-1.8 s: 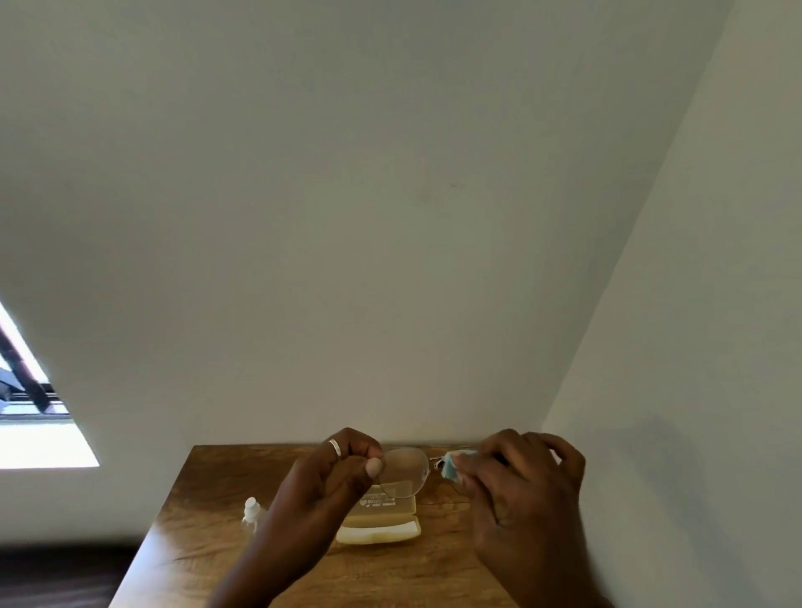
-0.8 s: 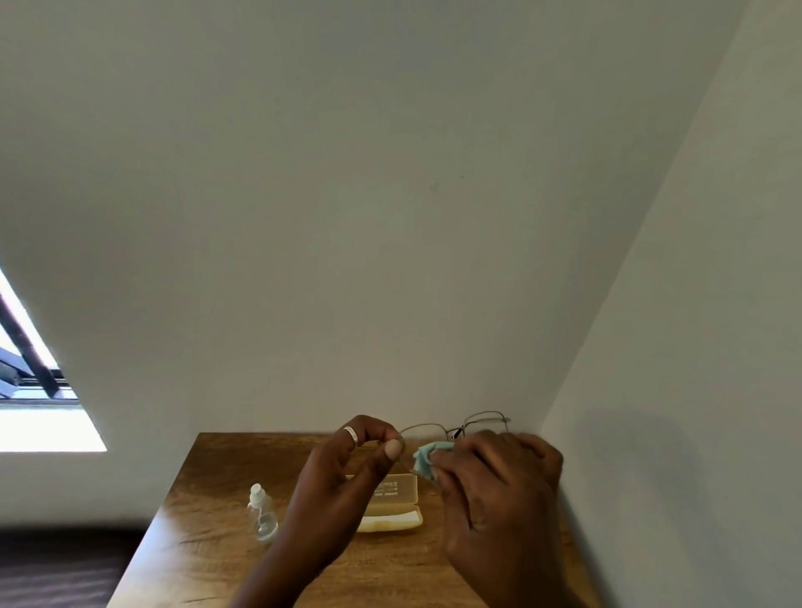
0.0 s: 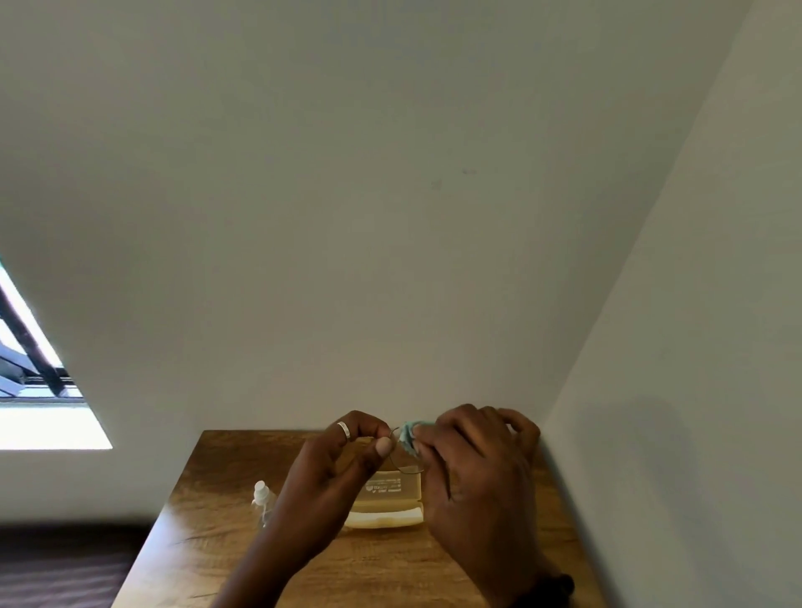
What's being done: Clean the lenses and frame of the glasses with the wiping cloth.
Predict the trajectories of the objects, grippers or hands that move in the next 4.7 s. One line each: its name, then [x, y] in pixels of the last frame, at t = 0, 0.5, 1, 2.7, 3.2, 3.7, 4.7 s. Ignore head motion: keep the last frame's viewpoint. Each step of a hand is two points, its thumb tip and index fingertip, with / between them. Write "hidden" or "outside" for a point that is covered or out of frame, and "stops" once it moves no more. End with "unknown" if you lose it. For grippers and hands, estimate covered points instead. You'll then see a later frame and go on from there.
thin metal-framed glasses: [414, 459] [424, 456] [417, 471] [404, 462] [412, 480] [420, 497] [420, 521]
light blue wiping cloth: [411, 438] [420, 433] [431, 448] [426, 479] [421, 506] [433, 496] [452, 476]
left hand: [386, 437]/[390, 440] [394, 439]/[398, 444] [397, 455]/[397, 454] [418, 509]/[411, 503] unknown
right hand: [420, 450]/[417, 441] [433, 441]/[426, 432] [432, 447]/[430, 427] [434, 478]/[429, 466] outside [438, 484]/[432, 479] [459, 460]/[454, 458]

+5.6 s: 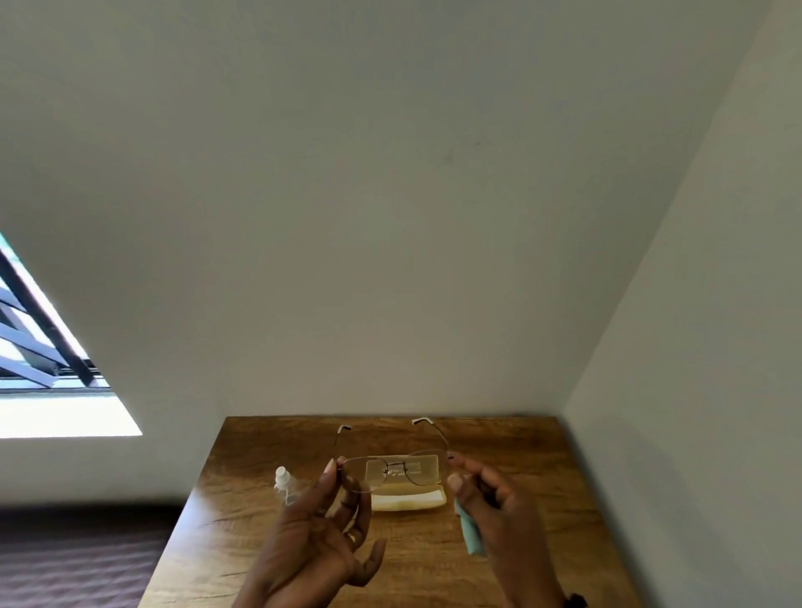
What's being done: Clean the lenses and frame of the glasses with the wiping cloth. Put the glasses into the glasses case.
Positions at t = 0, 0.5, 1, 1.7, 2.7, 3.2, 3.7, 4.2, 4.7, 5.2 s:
thin metal-framed glasses: [395, 470] [413, 478] [417, 488] [418, 483] [416, 485] [413, 492] [397, 481] [379, 478] [409, 483] [416, 484]
light blue wiping cloth: [470, 529] [485, 520] [496, 526] [501, 521] [493, 525] [486, 526] [474, 524] [407, 542] [347, 558] [292, 572]
left hand: [342, 467]/[347, 468] [371, 475]/[377, 482] [368, 490]/[385, 492] [369, 483]/[374, 470] [362, 486]/[371, 479] [359, 485]/[369, 487] [341, 482]/[351, 482] [323, 479]/[332, 481] [356, 477]/[365, 480] [369, 476]/[375, 479]
right hand: [450, 483]/[447, 458] [465, 472]/[461, 463] [474, 485]/[463, 476] [473, 477]/[462, 476] [465, 478]/[454, 487] [461, 478]/[451, 485] [456, 478]/[446, 491] [334, 551]/[334, 533] [474, 457]/[459, 461] [455, 475]/[452, 468]

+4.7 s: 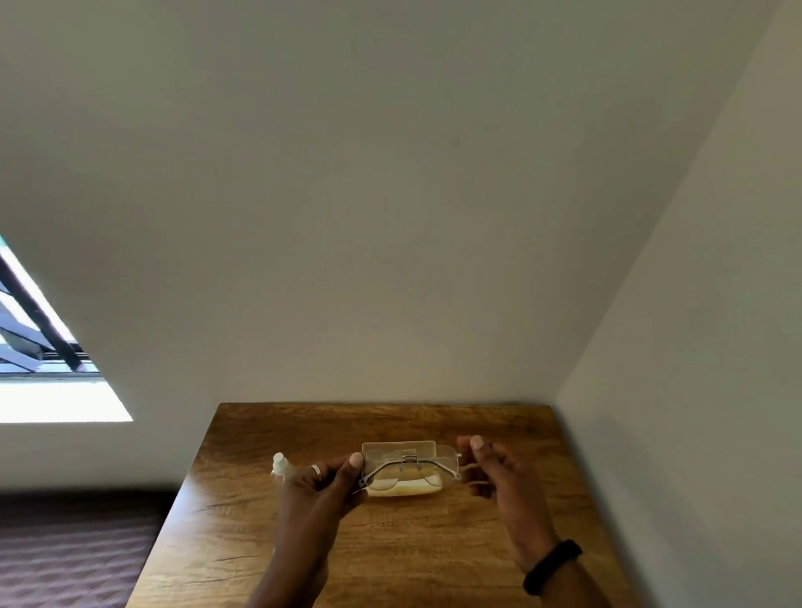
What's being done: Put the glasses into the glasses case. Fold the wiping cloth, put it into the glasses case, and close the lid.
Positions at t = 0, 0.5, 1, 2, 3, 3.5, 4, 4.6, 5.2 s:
light blue wiping cloth: [344, 542] [289, 556] [289, 556] [289, 556] [289, 556] [289, 556] [289, 556] [297, 569] [345, 564]
left hand: [356, 463]/[365, 465] [368, 462]/[373, 464] [363, 456]/[365, 459] [370, 466]/[369, 465] [375, 475]/[371, 459] [375, 471]/[379, 471] [370, 466]/[376, 473] [285, 549]/[284, 535] [334, 557]/[336, 554]
right hand: [475, 443]/[459, 447] [454, 461]/[451, 454] [433, 453]/[432, 453] [434, 473]/[433, 471] [437, 486]/[438, 482] [437, 488]/[437, 483] [444, 472]/[445, 470] [423, 503]/[422, 500] [386, 577]/[380, 559]

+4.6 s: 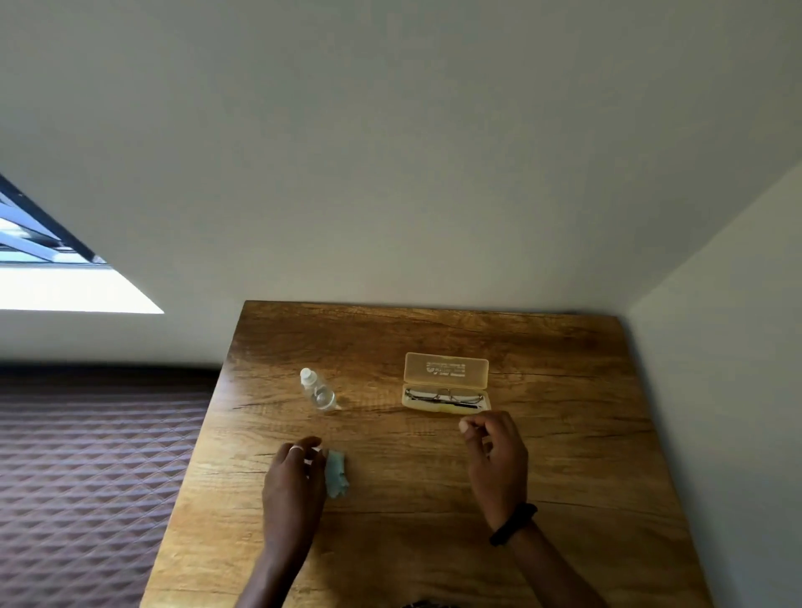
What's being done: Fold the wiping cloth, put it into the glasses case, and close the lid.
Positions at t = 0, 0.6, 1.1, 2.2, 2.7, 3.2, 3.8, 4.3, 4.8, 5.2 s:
light blue wiping cloth: [333, 474] [380, 477] [418, 494] [474, 488] [486, 504] [464, 524] [459, 436] [451, 541] [449, 563] [448, 540]
left hand: [320, 455]/[318, 441] [370, 469]/[372, 465] [406, 475]/[414, 487] [477, 504]/[474, 468] [457, 486]/[466, 481] [424, 494]/[438, 488] [417, 456]/[424, 442] outside/[411, 593] [399, 561]/[401, 529] [411, 529]/[412, 475]
right hand: [465, 426]/[464, 424] [423, 492]/[416, 476] [432, 482]/[429, 468] [483, 454]/[475, 473] [509, 461]/[509, 479] [508, 506]/[507, 503] [517, 446]/[504, 439] [505, 594]/[507, 596] [504, 566]/[500, 533] [484, 526]/[489, 474]

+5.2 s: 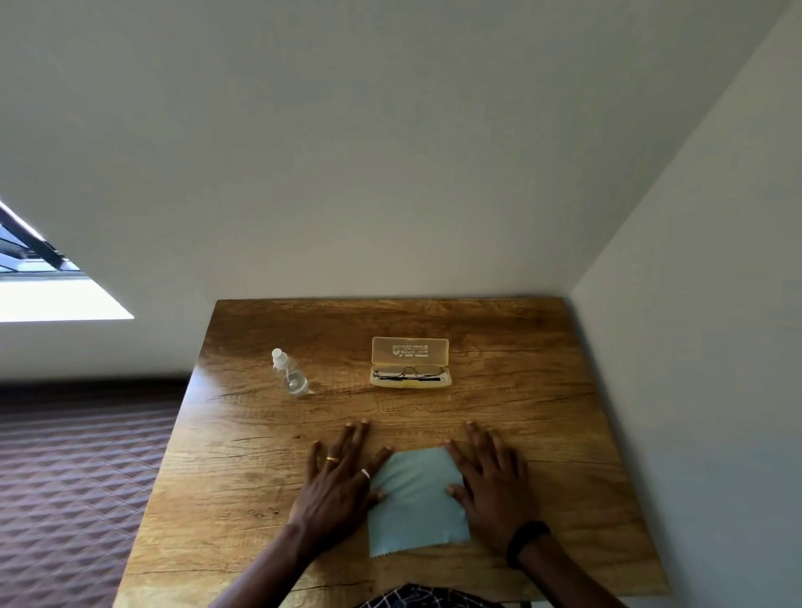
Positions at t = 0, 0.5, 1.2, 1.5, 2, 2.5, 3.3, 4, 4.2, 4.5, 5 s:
light blue wiping cloth: [417, 500] [411, 484] [411, 484] [410, 484] [413, 478] [410, 476] [406, 470] [406, 479] [408, 485] stops
left hand: [383, 493]/[383, 447] [367, 454]/[368, 442] [367, 462]/[369, 443] [367, 466]/[371, 442] [367, 440]/[369, 432] [373, 443]/[370, 433] [369, 427]/[375, 423] [363, 474]/[364, 469] [361, 504]/[364, 492] [361, 524]/[364, 508] [360, 521]/[360, 511]
right hand: [449, 485]/[452, 439] [468, 440]/[463, 428] [456, 439]/[453, 437] [455, 444]/[452, 442] [450, 433]/[448, 435] [453, 435]/[446, 435] [451, 433]/[446, 432] [455, 467]/[454, 462] [458, 484]/[457, 479] [460, 500]/[458, 493] [461, 509]/[457, 500]

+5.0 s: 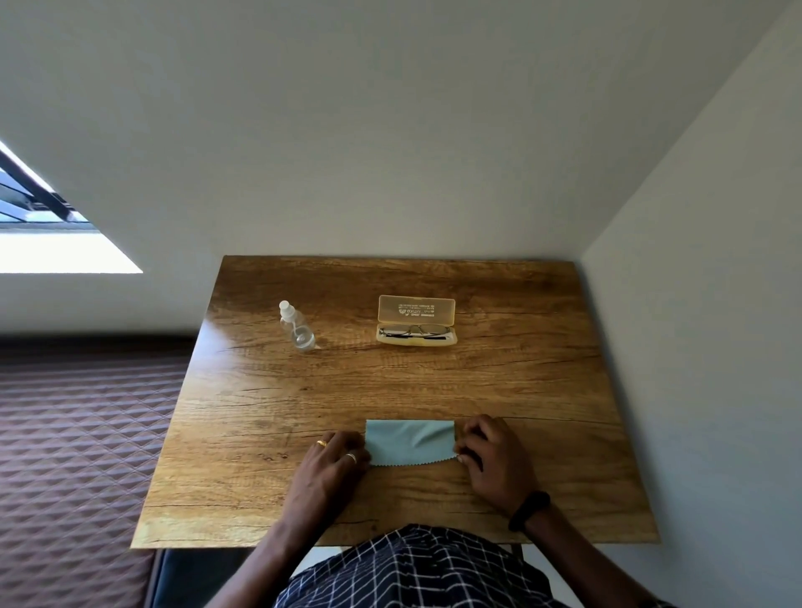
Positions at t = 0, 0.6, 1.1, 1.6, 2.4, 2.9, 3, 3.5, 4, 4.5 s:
light blue wiping cloth: [410, 443] [410, 437] [414, 436] [424, 429] [426, 423] [408, 428] [408, 428] [404, 426] [405, 424] [408, 416]
left hand: [364, 467]/[364, 459] [380, 449]/[369, 403] [405, 452]/[392, 406] [417, 430]/[426, 397] [421, 436]/[424, 390] [388, 459]/[367, 408] [387, 458]/[363, 407] [357, 415]/[358, 404] [370, 414]/[364, 405] [372, 398]/[365, 384]
right hand: [462, 461]/[458, 452] [450, 447]/[455, 407] [442, 445]/[433, 420] [462, 429]/[455, 412] [452, 448]/[451, 423] [436, 441]/[443, 399] [438, 440]/[446, 399] [458, 427]/[461, 403] [445, 402]/[442, 390] [454, 404]/[454, 407]

